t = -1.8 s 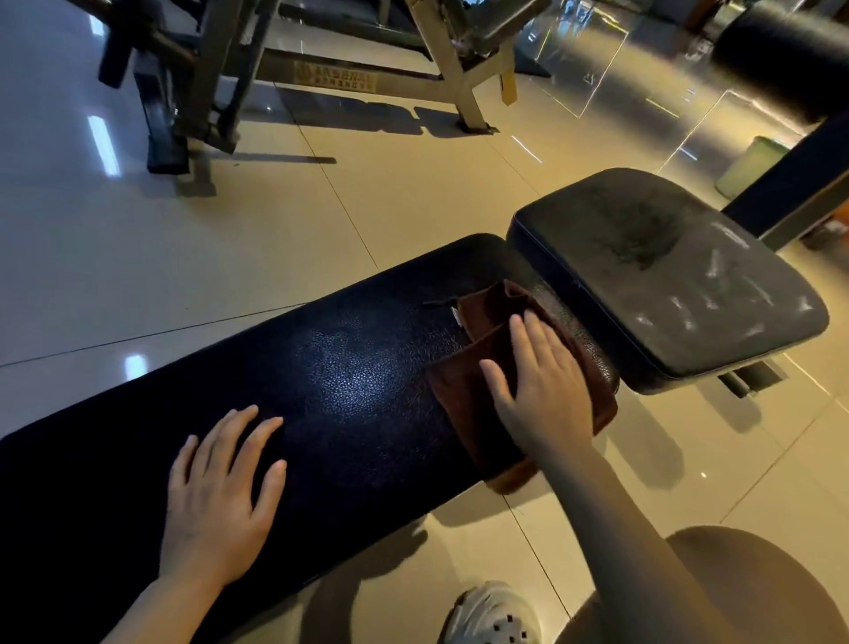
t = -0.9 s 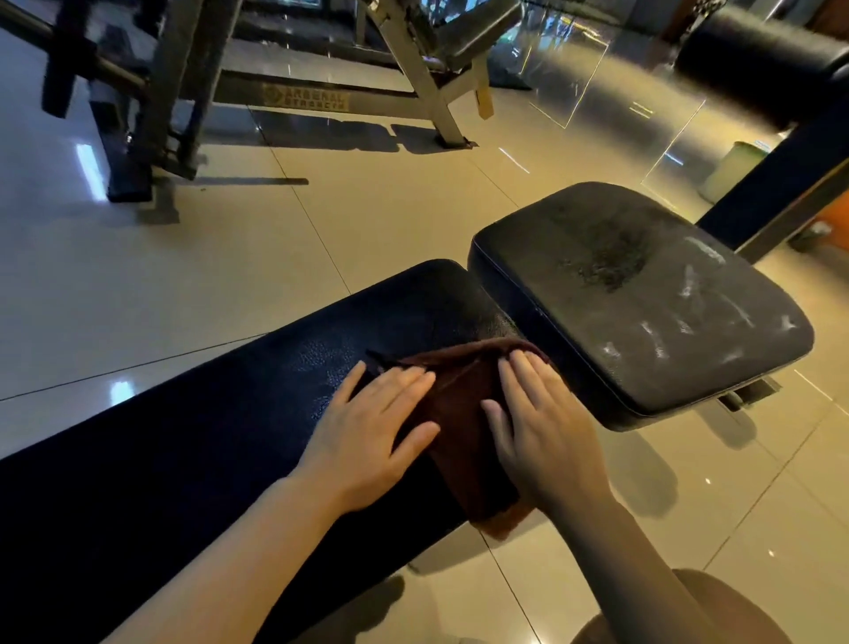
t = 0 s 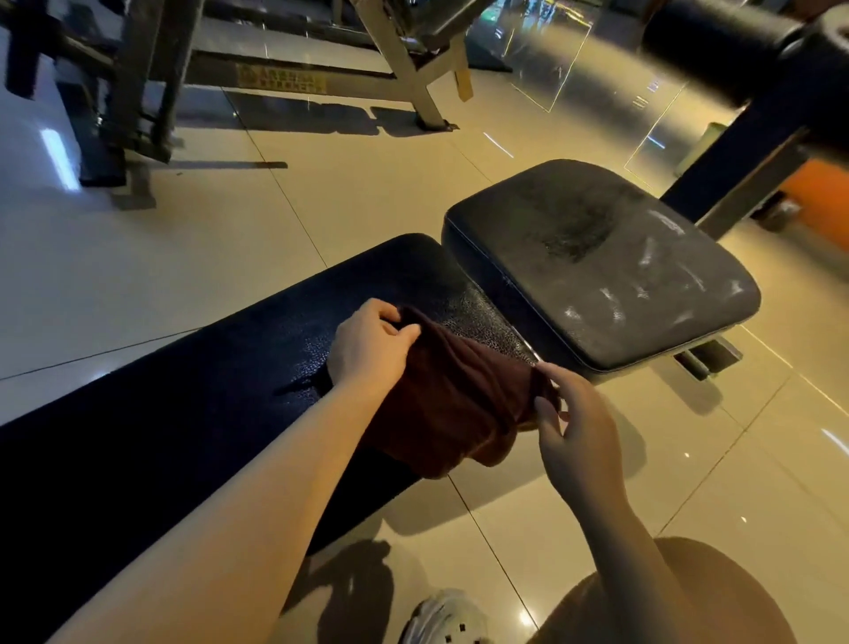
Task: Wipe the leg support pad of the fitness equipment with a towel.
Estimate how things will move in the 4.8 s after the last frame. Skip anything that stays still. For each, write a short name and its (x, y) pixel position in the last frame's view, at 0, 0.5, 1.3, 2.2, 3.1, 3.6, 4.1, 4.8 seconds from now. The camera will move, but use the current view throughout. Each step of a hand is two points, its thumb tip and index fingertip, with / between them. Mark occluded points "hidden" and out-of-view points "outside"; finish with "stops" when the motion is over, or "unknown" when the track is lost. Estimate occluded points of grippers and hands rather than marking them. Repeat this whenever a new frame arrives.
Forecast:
dark reddish-brown towel: (451, 396) (454, 398) (467, 508) (416, 428) (393, 449) (374, 401) (366, 453) (186, 518)
left hand: (414, 319)/(396, 307) (417, 310)/(409, 287) (330, 460)/(327, 433) (211, 489)/(198, 463) (187, 494)/(185, 458) (164, 499)/(178, 450) (93, 561)/(103, 514) (48, 594)/(36, 538)
right hand: (533, 400)/(531, 367) (539, 411)/(553, 393) (615, 441)/(641, 438) (427, 373)/(471, 330) (378, 417)/(412, 354) (313, 384)/(331, 323) (340, 412)/(384, 346) (92, 527)/(109, 445)

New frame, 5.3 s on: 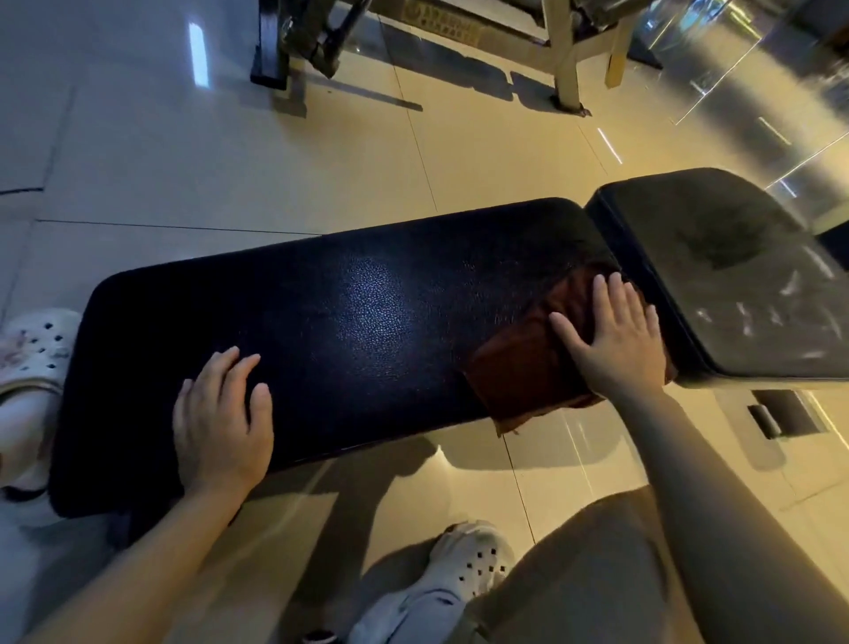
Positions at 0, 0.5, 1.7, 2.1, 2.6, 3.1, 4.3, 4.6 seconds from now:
dark reddish-brown towel: (557, 356) (369, 385) (417, 377) (387, 372) (304, 433) (377, 430) (399, 500) (358, 395)
left hand: (259, 385)/(249, 361) (240, 385)/(232, 361) (344, 361)/(328, 356) (273, 314)/(268, 305) (155, 347)/(174, 330) (378, 334)/(388, 290) (344, 495)/(337, 495) (288, 363)/(265, 292)
right hand: (556, 313)/(602, 278) (317, 380)/(343, 316) (424, 287)/(390, 270) (463, 285)/(452, 284) (500, 401)/(475, 387) (419, 374)/(398, 300) (469, 449)/(450, 426) (389, 313)/(394, 274)

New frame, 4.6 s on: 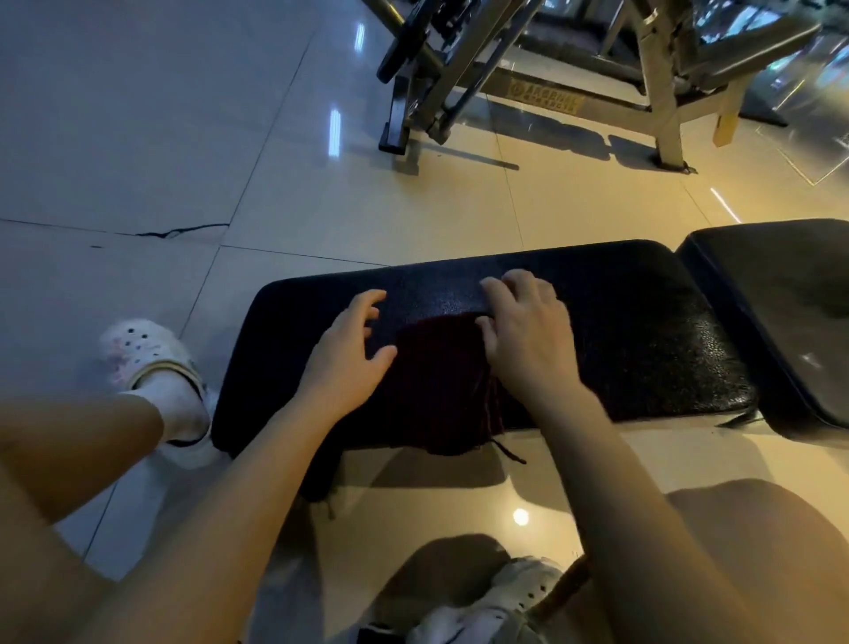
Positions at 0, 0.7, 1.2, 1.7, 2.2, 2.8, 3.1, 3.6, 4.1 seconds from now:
dark reddish-brown towel: (444, 381) (350, 367) (407, 317) (275, 325) (386, 305) (447, 355) (565, 368) (586, 267) (441, 301)
left hand: (394, 345)/(384, 290) (221, 358)/(225, 344) (245, 393)/(224, 367) (204, 386)/(190, 367) (207, 372)/(203, 356) (304, 374)/(305, 351) (384, 385)/(385, 371) (429, 365)/(422, 350) (429, 370)/(420, 356)
right hand: (477, 314)/(484, 284) (292, 369)/(322, 322) (374, 307)/(401, 278) (247, 323)/(255, 294) (348, 296)/(387, 265) (416, 346)/(442, 311) (521, 345)/(560, 320) (558, 258)/(582, 235) (405, 307)/(413, 275)

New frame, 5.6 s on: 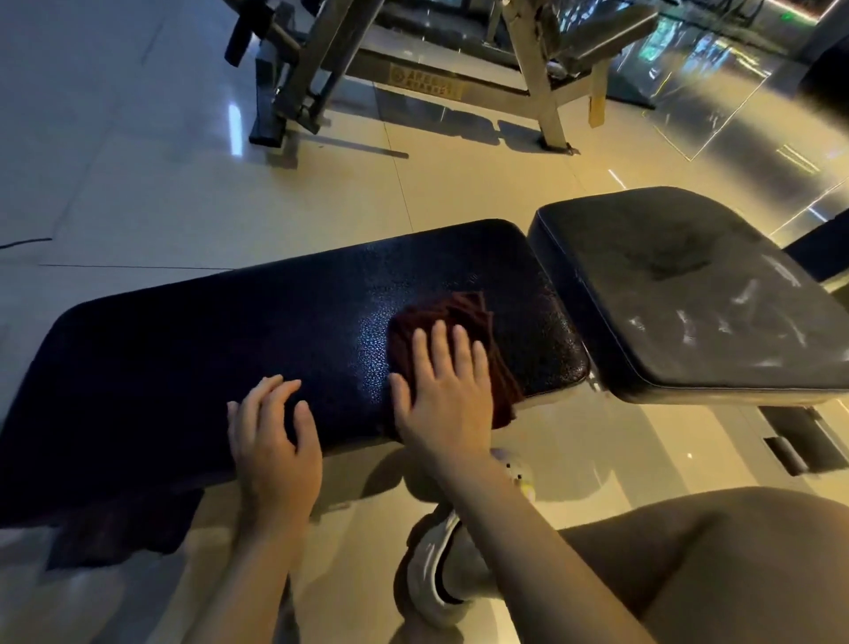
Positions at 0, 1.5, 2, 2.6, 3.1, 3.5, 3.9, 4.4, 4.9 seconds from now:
dark reddish-brown towel: (451, 361) (369, 389) (570, 406) (647, 481) (744, 422) (685, 446) (711, 423) (730, 431) (701, 423)
left hand: (298, 404)/(295, 386) (252, 428)/(235, 384) (469, 424)/(465, 370) (637, 317)/(681, 302) (698, 295)/(785, 288) (658, 370)/(673, 355) (659, 354)/(684, 343) (668, 351)/(686, 349) (654, 342)/(653, 324)
right hand: (394, 365)/(421, 325) (339, 421)/(348, 374) (599, 383)/(579, 382) (744, 539)/(695, 409) (812, 400)/(804, 366) (771, 442)/(780, 428) (795, 454)/(811, 441) (840, 440)/(830, 425) (832, 432)/(797, 415)

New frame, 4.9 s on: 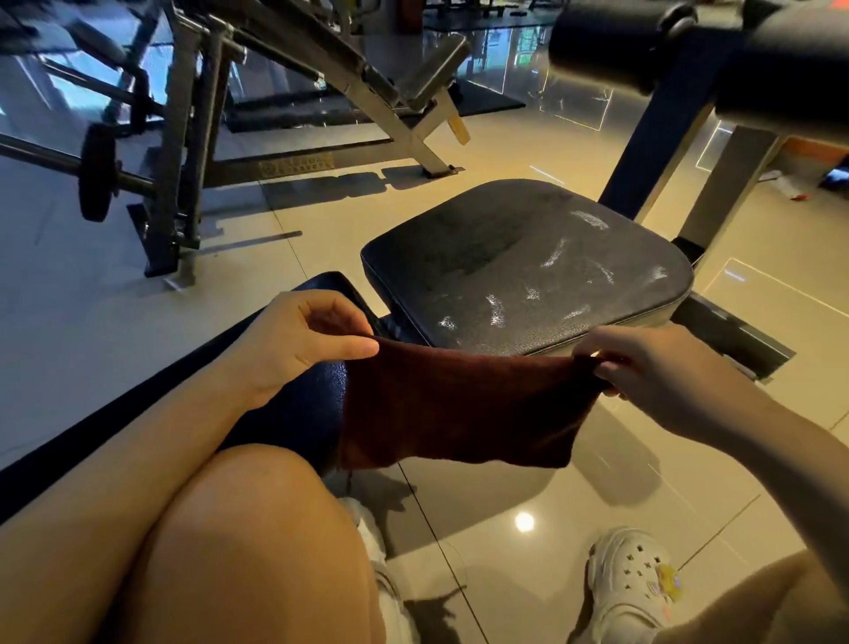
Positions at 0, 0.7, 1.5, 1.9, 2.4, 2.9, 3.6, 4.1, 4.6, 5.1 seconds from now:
dark reddish-brown towel: (464, 405) (506, 334) (490, 339) (475, 347) (529, 327) (464, 353) (515, 327) (513, 332) (524, 323) (545, 314)
left hand: (376, 352)/(372, 336) (399, 314)/(391, 290) (396, 308)/(403, 286) (392, 301)/(398, 282) (396, 307)/(398, 284) (394, 302)/(393, 283) (392, 302)/(390, 275) (400, 312)/(396, 293) (397, 304)/(400, 289) (394, 302)/(397, 291)
right hand: (598, 364)/(564, 360) (418, 308)/(424, 276) (449, 314)/(467, 285) (426, 327)/(442, 289) (516, 271)/(547, 249) (410, 336)/(424, 316) (470, 269)/(485, 242) (503, 282)/(521, 255) (496, 280)/(515, 255) (525, 248)/(556, 228)

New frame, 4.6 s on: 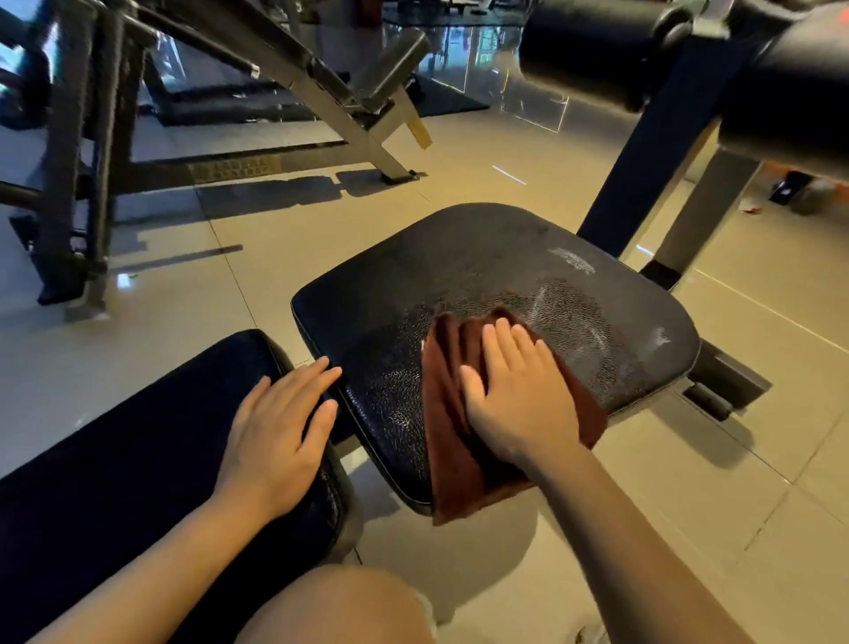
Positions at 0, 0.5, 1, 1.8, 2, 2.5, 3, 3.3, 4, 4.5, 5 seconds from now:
dark reddish-brown towel: (501, 409) (525, 382) (452, 428) (432, 447) (502, 422) (455, 448) (414, 479) (428, 465) (456, 514) (432, 532) (521, 473)
left hand: (331, 398)/(339, 363) (327, 395)/(335, 366) (326, 394)/(340, 365) (321, 400)/(324, 353) (337, 406)/(339, 364) (341, 406)/(344, 359) (343, 421)/(358, 374) (340, 411)/(350, 366) (431, 384)/(446, 341) (430, 378)/(445, 338) (429, 376)/(447, 343)
right hand: (465, 356)/(487, 315) (499, 301)/(534, 273) (441, 376)/(486, 336) (374, 420)/(392, 381) (497, 373)/(529, 344) (408, 413)/(437, 375) (396, 472)/(427, 428) (365, 409)/(399, 360) (473, 499)/(529, 481) (423, 499)/(496, 487) (532, 430)/(593, 430)

